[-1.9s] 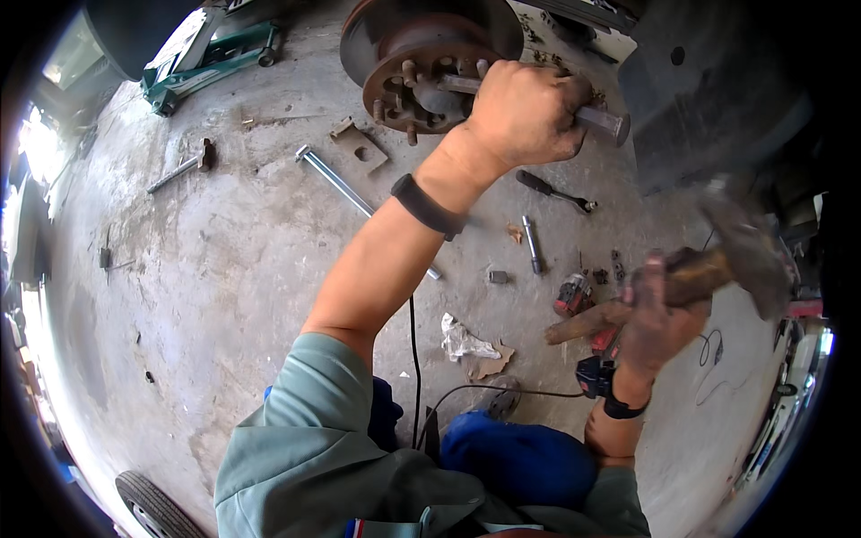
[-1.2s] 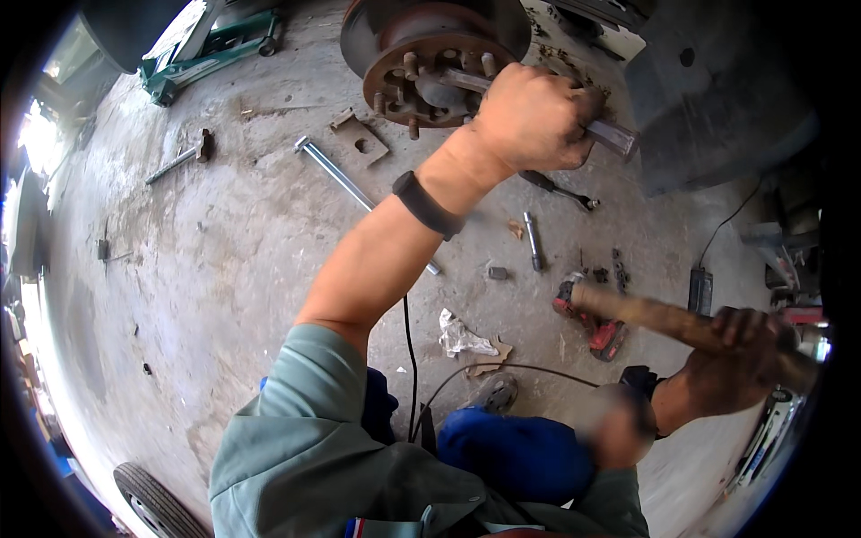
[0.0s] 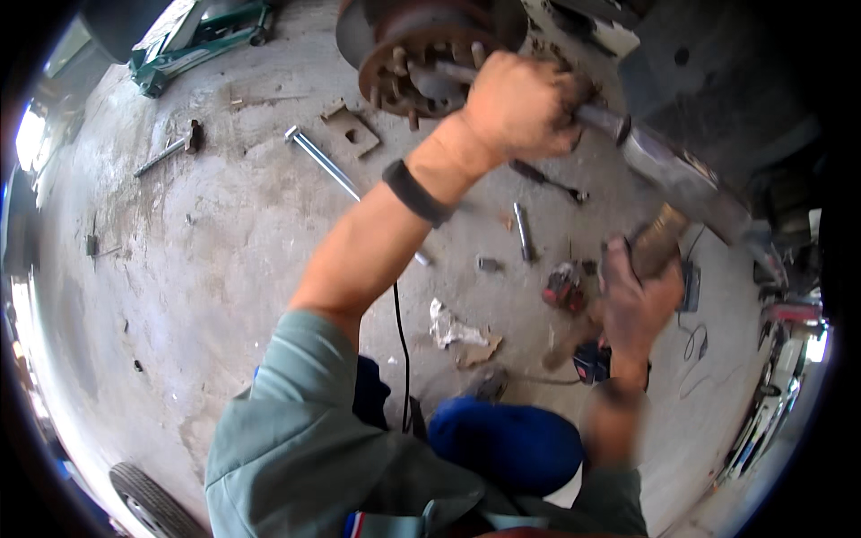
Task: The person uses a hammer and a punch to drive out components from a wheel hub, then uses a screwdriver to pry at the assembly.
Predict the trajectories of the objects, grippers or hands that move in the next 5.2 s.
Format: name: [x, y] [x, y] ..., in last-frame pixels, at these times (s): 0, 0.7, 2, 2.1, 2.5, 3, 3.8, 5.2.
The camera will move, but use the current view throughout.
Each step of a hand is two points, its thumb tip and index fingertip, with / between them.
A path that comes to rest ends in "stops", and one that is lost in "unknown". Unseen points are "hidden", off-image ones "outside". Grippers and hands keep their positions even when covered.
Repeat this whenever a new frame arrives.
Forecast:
large wooden-handled hammer: [652, 247] [699, 317] [659, 239] [662, 249] [661, 278] [657, 265] [656, 267] [706, 272]
steel chisel punch: [533, 98] [536, 102] [523, 83] [525, 87] [539, 87] [531, 82] [540, 87] [518, 60]
left hand: [573, 115]/[573, 94] [570, 122]/[581, 104] [561, 90]/[562, 64] [574, 98]/[577, 71] [585, 90]/[591, 74] [582, 96]/[574, 85] [579, 99]/[582, 74] [558, 65]/[557, 45]
right hand: [623, 253]/[644, 244] [655, 283]/[674, 276] [629, 219]/[637, 229] [634, 234]/[641, 244] [642, 268]/[648, 268] [631, 249]/[630, 246] [633, 256]/[639, 242] [681, 242]/[685, 243]

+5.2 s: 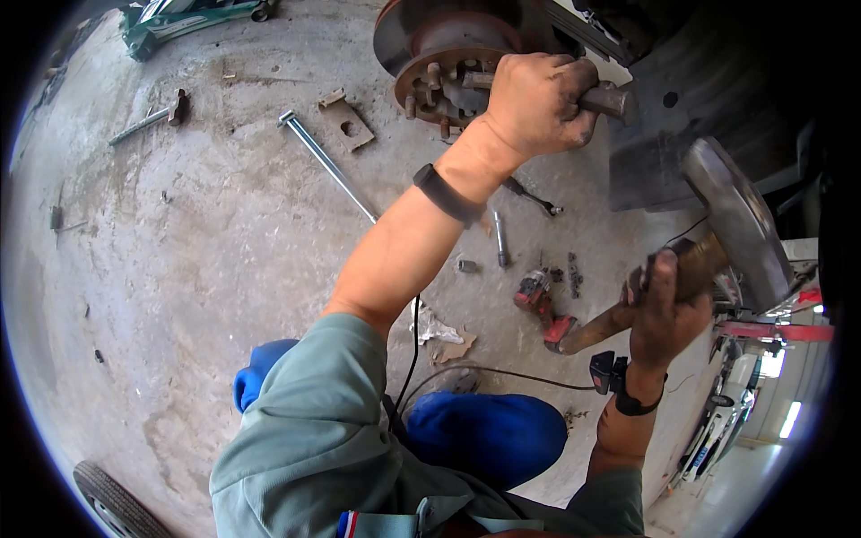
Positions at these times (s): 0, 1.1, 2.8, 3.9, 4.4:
large wooden-handled hammer: [679, 274] [659, 269] [677, 268] [734, 275] [703, 261]
steel chisel punch: [549, 91] [555, 90] [529, 72] [528, 67] [507, 52]
left hand: [580, 102]/[585, 86] [595, 101]/[591, 85] [564, 74]/[572, 58] [566, 68]/[564, 53] [558, 42]/[539, 41]
right hand: [663, 252]/[663, 252] [640, 242]/[642, 245] [648, 250]/[660, 243] [736, 240]/[733, 236] [670, 225]/[672, 237]

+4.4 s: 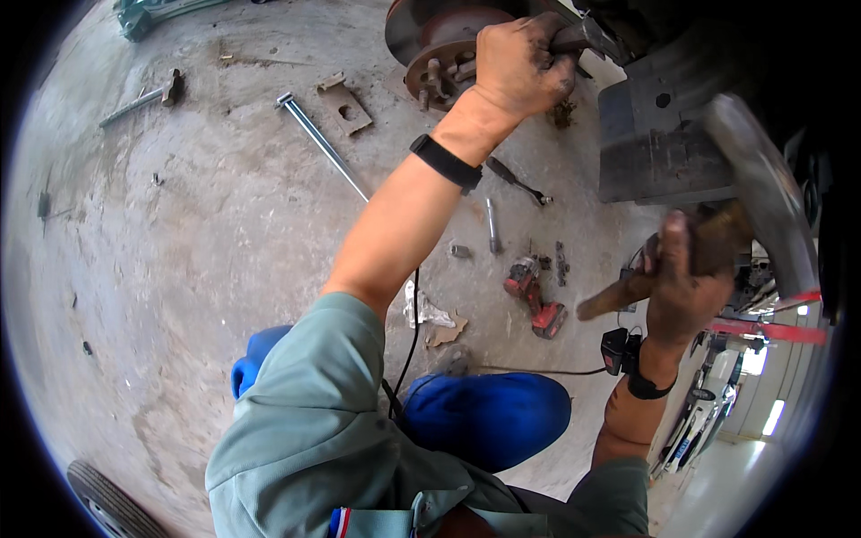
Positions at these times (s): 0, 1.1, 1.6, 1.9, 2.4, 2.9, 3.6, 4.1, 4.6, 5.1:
large wooden-handled hammer: [697, 249] [614, 266] [609, 279] [622, 278] [597, 268] [525, 260] [540, 258] [539, 253] [499, 257] [432, 282]
steel chisel punch: [525, 51] [396, 106] [484, 118] [537, 147] [529, 145] [511, 135] [506, 128] [504, 116] [460, 183] [368, 282]
rusty wheel hub with brake disc: [457, 48] [471, 52] stops
left hand: [573, 46]/[555, 43] [443, 57]/[428, 80] [533, 128]/[528, 108] [574, 185]/[571, 166] [545, 184]/[539, 173] [524, 166]/[516, 156] [519, 156]/[513, 147] [526, 149]/[520, 139] [487, 199]/[475, 195] [396, 311]/[378, 307]
right hand: [669, 216]/[670, 226] [612, 221]/[602, 230] [617, 222]/[606, 224] [636, 222]/[625, 223] [598, 235]/[587, 241] [537, 235]/[531, 235] [541, 230]/[539, 232] [533, 222]/[532, 232] [510, 222]/[504, 229] [454, 244]/[446, 251]

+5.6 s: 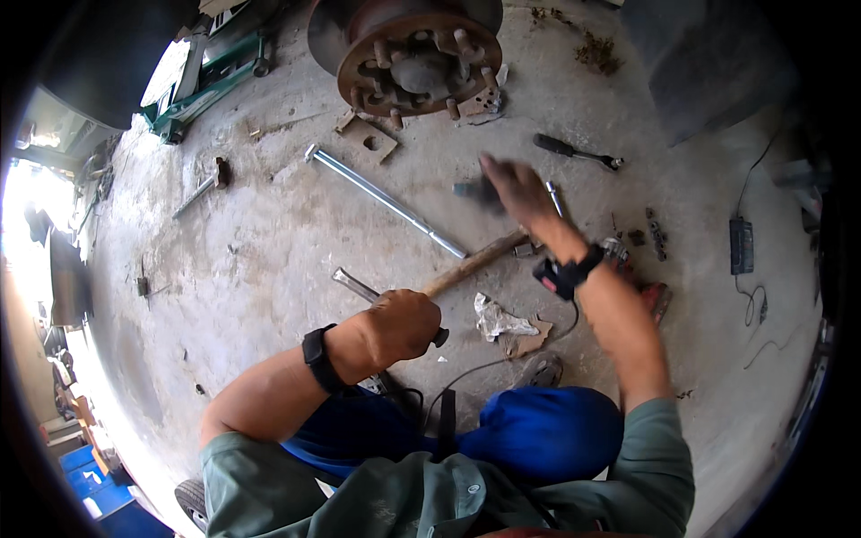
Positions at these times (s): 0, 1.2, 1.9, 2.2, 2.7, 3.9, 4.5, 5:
steel chisel punch: [390, 307] [370, 271] [349, 165] [351, 163] [368, 86] [375, 75] [376, 72] [367, 81]
round metal hub grease cap: [420, 71] [420, 79] [423, 73] [427, 71] [442, 80] [441, 76] [446, 77] [439, 75]
rusty wheel hub with brake disc: [410, 48] [411, 40] [411, 30] [413, 27] [406, 28] [405, 27] [404, 26] [399, 32]
left hand: [420, 334]/[410, 330] [408, 273]/[391, 275] [336, 78]/[354, 95] [344, 64]/[357, 85] [379, 61]/[374, 64] [392, 55]/[385, 64] [391, 51]/[391, 58] [382, 59]/[377, 67]
right hand: [484, 157]/[489, 195] [412, 44]/[403, 55] [392, 66]/[408, 49] [392, 85]/[426, 77] [442, 63]/[423, 55] [450, 48]/[406, 42] [456, 57]/[412, 45] [436, 59]/[410, 57]

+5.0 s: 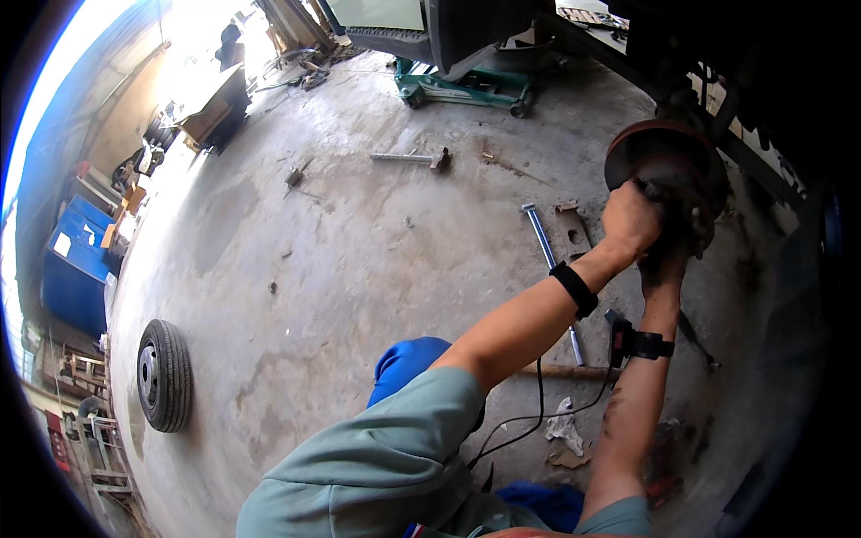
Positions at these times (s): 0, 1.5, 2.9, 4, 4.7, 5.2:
steel chisel punch: [636, 202] [652, 200] [635, 187] [639, 187] stops
rusty wheel hub with brake disc: [666, 182] [674, 180] [680, 188] stops
right hand: [675, 216]/[657, 200] [686, 227]/[662, 208] [672, 223]/[656, 215] [661, 222]/[646, 214] [686, 216]/[680, 200] [682, 213]/[668, 195]

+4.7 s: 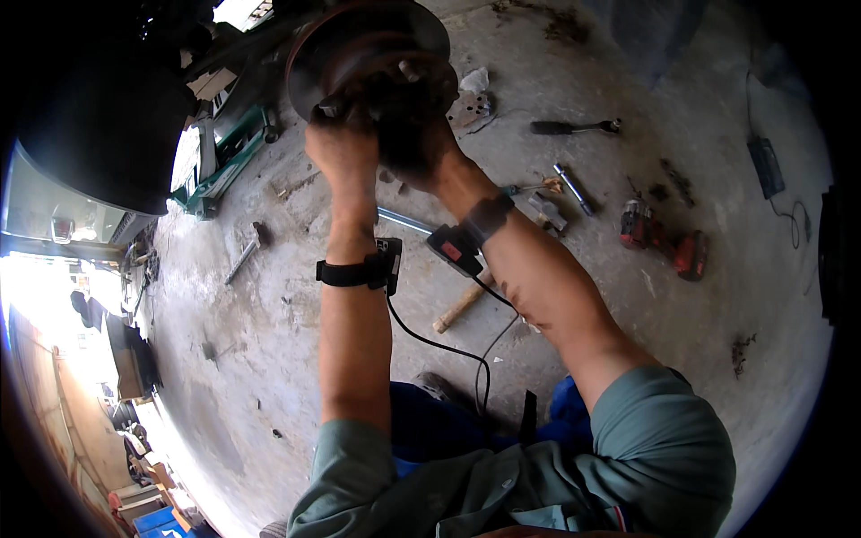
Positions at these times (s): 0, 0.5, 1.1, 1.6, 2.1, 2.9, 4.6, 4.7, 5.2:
steel chisel punch: [331, 118] [332, 115] [330, 115] [330, 116] [339, 191] [294, 289] [324, 198] [315, 195] [308, 153]
round metal hub grease cap: [398, 106] [399, 107] [396, 106] [394, 113] [392, 185] [384, 270] [373, 279] [373, 279] hidden
rusty wheel hub with brake disc: [373, 67] [374, 65] [371, 69] [371, 71] [375, 87] [388, 111] stops
left hand: [357, 88]/[353, 94] [355, 89]/[354, 99] [358, 90]/[355, 91] [359, 91]/[354, 96] [328, 103]/[338, 128] [253, 236]/[282, 243] [326, 143]/[345, 135] [320, 141]/[336, 131] [349, 98]/[337, 87]
right hand: [396, 85]/[376, 81] [396, 84]/[373, 87] [385, 116]/[393, 93] [396, 126]/[398, 109] [427, 192]/[408, 162] [410, 284]/[402, 248] [482, 179]/[488, 170] [481, 180]/[487, 171] [511, 219]/[519, 210]

